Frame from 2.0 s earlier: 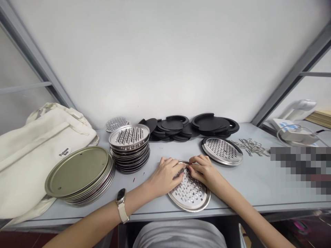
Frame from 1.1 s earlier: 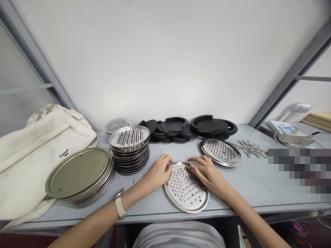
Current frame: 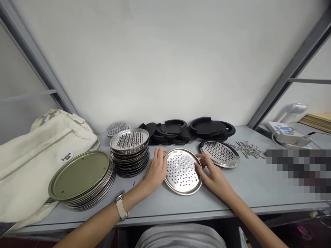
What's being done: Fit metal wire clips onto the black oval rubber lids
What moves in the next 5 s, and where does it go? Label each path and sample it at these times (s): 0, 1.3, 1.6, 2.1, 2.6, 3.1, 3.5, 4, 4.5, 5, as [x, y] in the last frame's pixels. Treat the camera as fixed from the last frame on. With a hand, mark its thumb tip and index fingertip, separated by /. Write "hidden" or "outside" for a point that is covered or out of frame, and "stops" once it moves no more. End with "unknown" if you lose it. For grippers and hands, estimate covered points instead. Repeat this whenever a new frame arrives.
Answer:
perforated steel base tray: [183, 172] [189, 184] [189, 184] [189, 184] [189, 184] [189, 184] hidden hidden hidden hidden
perforated steel lid: [129, 140] [133, 140] [131, 139] [206, 159] [180, 171] [180, 175] [180, 179] stops
left hand: [165, 156]/[168, 155] [140, 147]/[140, 144] [128, 149]/[130, 149] [181, 160]/[178, 163] [162, 154]/[163, 156] [159, 161]/[162, 161] [163, 160]/[162, 161] [163, 160]/[162, 165] [165, 161]/[163, 163] [166, 159]/[164, 161]
right hand: [197, 164]/[196, 157] [203, 162]/[196, 158] [203, 163]/[197, 160] [212, 160]/[206, 149] [197, 164]/[191, 156] [194, 165]/[188, 159] [195, 166]/[186, 163] [195, 165]/[190, 161] stops

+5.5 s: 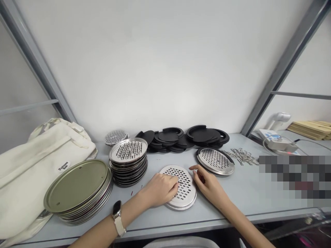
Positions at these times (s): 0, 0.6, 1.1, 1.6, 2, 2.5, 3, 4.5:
perforated steel lid: [179, 186] [173, 185] [173, 185] [173, 185] [173, 185] [173, 185] [173, 185] [187, 165]
black oval rubber lid: [169, 134] [169, 134] [181, 124] [171, 158] [176, 161] [174, 165] [173, 166] [165, 154]
left hand: [178, 184]/[175, 188] [173, 178]/[171, 182] [171, 175]/[170, 179] [164, 158]/[166, 160] [171, 162]/[171, 169] [164, 159]/[165, 159] [162, 160]/[162, 164] [163, 158]/[163, 160]
right hand: [194, 172]/[190, 171] [178, 131]/[183, 130] [191, 126]/[193, 125] [181, 147]/[178, 144] [182, 145]/[177, 144] [183, 142]/[182, 152] [182, 156]/[186, 159] [188, 151]/[186, 157]

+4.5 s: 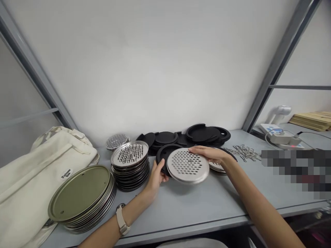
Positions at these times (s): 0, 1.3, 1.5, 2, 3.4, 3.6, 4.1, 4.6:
perforated steel lid: [188, 165] [181, 165] [181, 165] [182, 165] [178, 166] [178, 166] [177, 166] [183, 177]
black oval rubber lid: [167, 156] [171, 158] [171, 158] [173, 159] [174, 162] [174, 162] [174, 162] [179, 166]
left hand: [165, 159]/[164, 161] [165, 159]/[165, 164] [166, 161]/[166, 163] [166, 160]/[166, 169] [164, 160]/[166, 169] [164, 161]/[166, 168] [165, 162]/[166, 169] [169, 167]/[168, 171]
right hand: [189, 151]/[188, 157] [186, 153]/[182, 149] [185, 151]/[182, 150] [201, 174]/[182, 146] [194, 182]/[177, 145] [193, 181]/[177, 144] [194, 181]/[178, 146] [220, 135]/[218, 132]

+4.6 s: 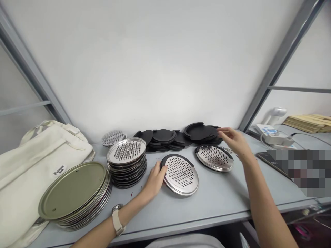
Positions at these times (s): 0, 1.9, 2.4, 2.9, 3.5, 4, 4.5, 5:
black oval rubber lid: [176, 164] [164, 174] stops
small metal wire clip: hidden hidden hidden [239, 150] [168, 159] [164, 165] [168, 161] [168, 160]
left hand: [166, 165]/[165, 169] [165, 168]/[163, 164] [165, 168]/[164, 165] [165, 168]/[164, 164] [168, 164]/[168, 161] [165, 159]/[164, 164] [165, 158]/[164, 162] [169, 161]/[167, 160]
right hand: [218, 134]/[216, 131] [239, 144]/[238, 139] [243, 147]/[239, 148] [233, 146]/[237, 151] [174, 154]/[169, 158] [168, 166]/[165, 171] [171, 160]/[172, 162] [171, 160]/[170, 161]

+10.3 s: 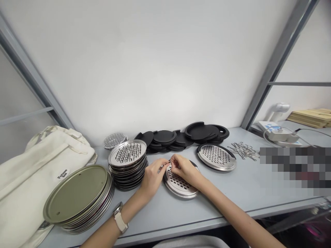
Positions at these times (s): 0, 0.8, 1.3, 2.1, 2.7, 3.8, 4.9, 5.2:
left hand: [167, 165]/[170, 164] [167, 171]/[174, 168] [168, 172]/[173, 167] [170, 173]/[175, 169] [166, 165]/[168, 165] [169, 166]/[173, 163] [166, 168]/[175, 163] [170, 170]/[177, 166]
right hand: [174, 166]/[173, 166] [174, 167]/[174, 166] [173, 163]/[173, 166] [171, 160]/[174, 164] [171, 159]/[170, 162] [174, 157]/[175, 164] [174, 160]/[174, 164] [175, 157]/[176, 161]

